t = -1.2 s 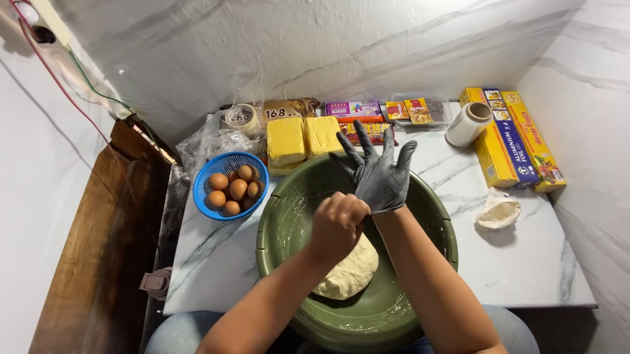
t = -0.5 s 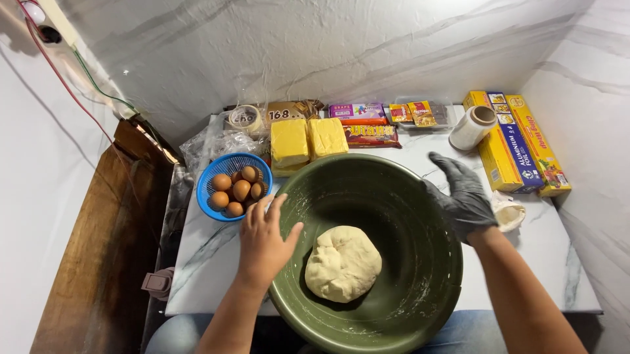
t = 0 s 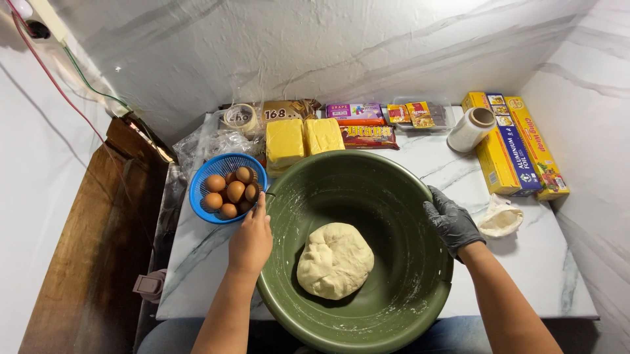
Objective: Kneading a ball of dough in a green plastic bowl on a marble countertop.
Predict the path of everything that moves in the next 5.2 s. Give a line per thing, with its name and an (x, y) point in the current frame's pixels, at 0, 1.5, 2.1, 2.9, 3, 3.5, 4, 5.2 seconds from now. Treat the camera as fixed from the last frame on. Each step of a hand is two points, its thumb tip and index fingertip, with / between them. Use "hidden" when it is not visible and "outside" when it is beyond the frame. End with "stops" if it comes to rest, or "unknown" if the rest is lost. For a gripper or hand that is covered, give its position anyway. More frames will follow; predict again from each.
pale dough ball: (335, 261) (335, 261) (319, 261) (327, 265) (327, 267) (335, 256) (330, 252) (328, 252)
right hand: (426, 203)/(428, 189) outside (326, 288)/(297, 239) (310, 257)/(315, 244) (311, 263)/(314, 251) (331, 211)/(344, 217) (319, 237)/(323, 189) (304, 276)/(271, 254)

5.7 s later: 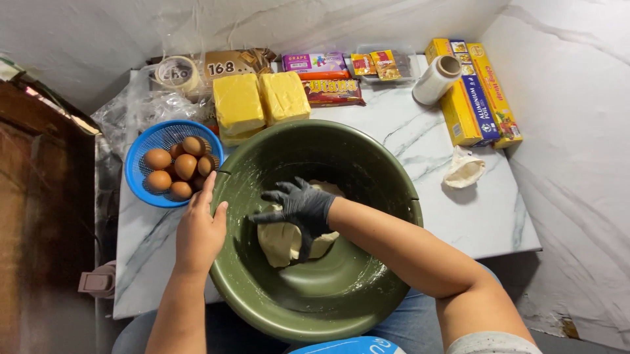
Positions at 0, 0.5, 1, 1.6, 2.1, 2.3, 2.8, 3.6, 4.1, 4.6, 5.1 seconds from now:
pale dough ball: (295, 228) (301, 226) (296, 224) (302, 220) (290, 213) (291, 211) (295, 227) (285, 252) (293, 248) (288, 250) (297, 246)
right hand: (296, 247)/(258, 228) (282, 242)/(258, 218) (272, 222)/(265, 189) (334, 254)/(315, 220) (288, 214)/(292, 197) (288, 201)/(290, 190) (292, 251)/(280, 241) (287, 324)/(307, 305) (300, 216)/(318, 229) (282, 266)/(279, 214) (286, 254)/(288, 228)

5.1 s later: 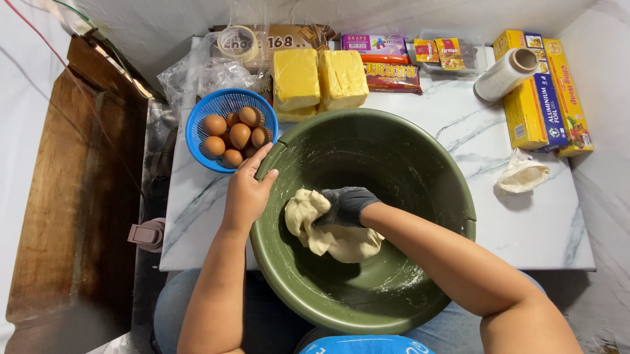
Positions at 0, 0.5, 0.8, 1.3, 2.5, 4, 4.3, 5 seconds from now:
pale dough ball: (333, 228) (330, 242) (348, 237) (337, 213) (331, 209) (337, 217) (333, 213) (337, 217)
right hand: (322, 234)/(326, 210) (338, 264)/(331, 240) (344, 220)/(343, 210) (338, 204)/(340, 182) (314, 232)/(309, 190) (340, 230)/(326, 198) (339, 243)/(312, 204) (331, 228)/(313, 193)

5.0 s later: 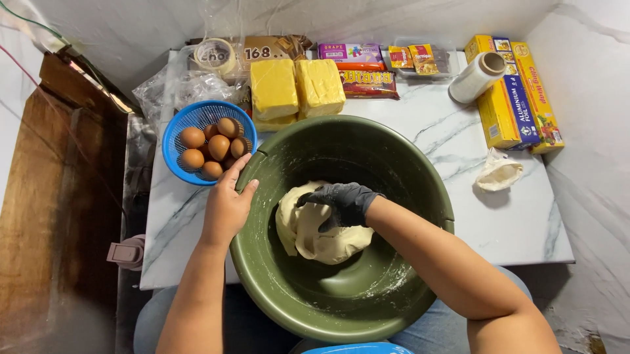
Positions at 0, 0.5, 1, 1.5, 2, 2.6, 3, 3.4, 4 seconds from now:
right hand: (316, 236)/(296, 202) (333, 252)/(291, 201) (313, 234)/(301, 204) (325, 248)/(294, 216) (326, 223)/(323, 218) (320, 240)/(312, 219) (308, 228)/(302, 224) (296, 247)/(284, 245) (308, 245)/(289, 224)

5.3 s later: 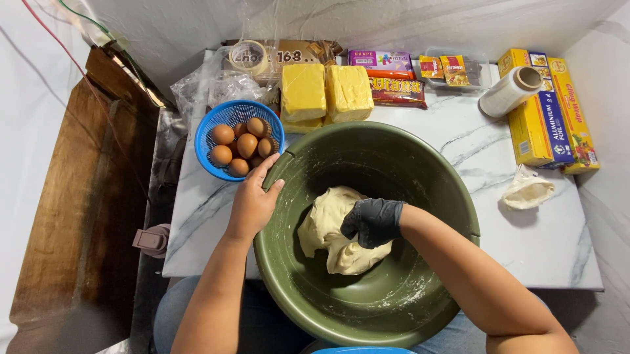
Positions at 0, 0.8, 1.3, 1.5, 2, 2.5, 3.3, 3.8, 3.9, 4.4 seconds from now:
right hand: (356, 244)/(344, 235) (325, 262)/(290, 232) (317, 214)/(307, 182) (345, 233)/(331, 185) (331, 207)/(328, 194) (340, 230)/(349, 220) (356, 208)/(355, 165) (359, 248)/(346, 228) (349, 240)/(352, 231) (382, 250)/(386, 242)

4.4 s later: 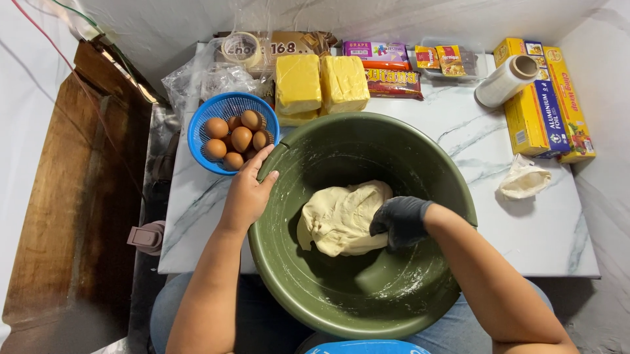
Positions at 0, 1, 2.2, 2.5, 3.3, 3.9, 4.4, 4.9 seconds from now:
pale dough ball: (344, 218) (340, 222) (345, 226) (343, 238) (344, 230) (352, 240) (359, 230) (354, 222)
right hand: (381, 243)/(384, 234) (354, 254)/(366, 235) (325, 271)/(328, 261) (338, 235)/(330, 212) (336, 200)/(328, 189) (347, 221)/(340, 215) (356, 200)/(352, 190) (338, 199)/(331, 169)

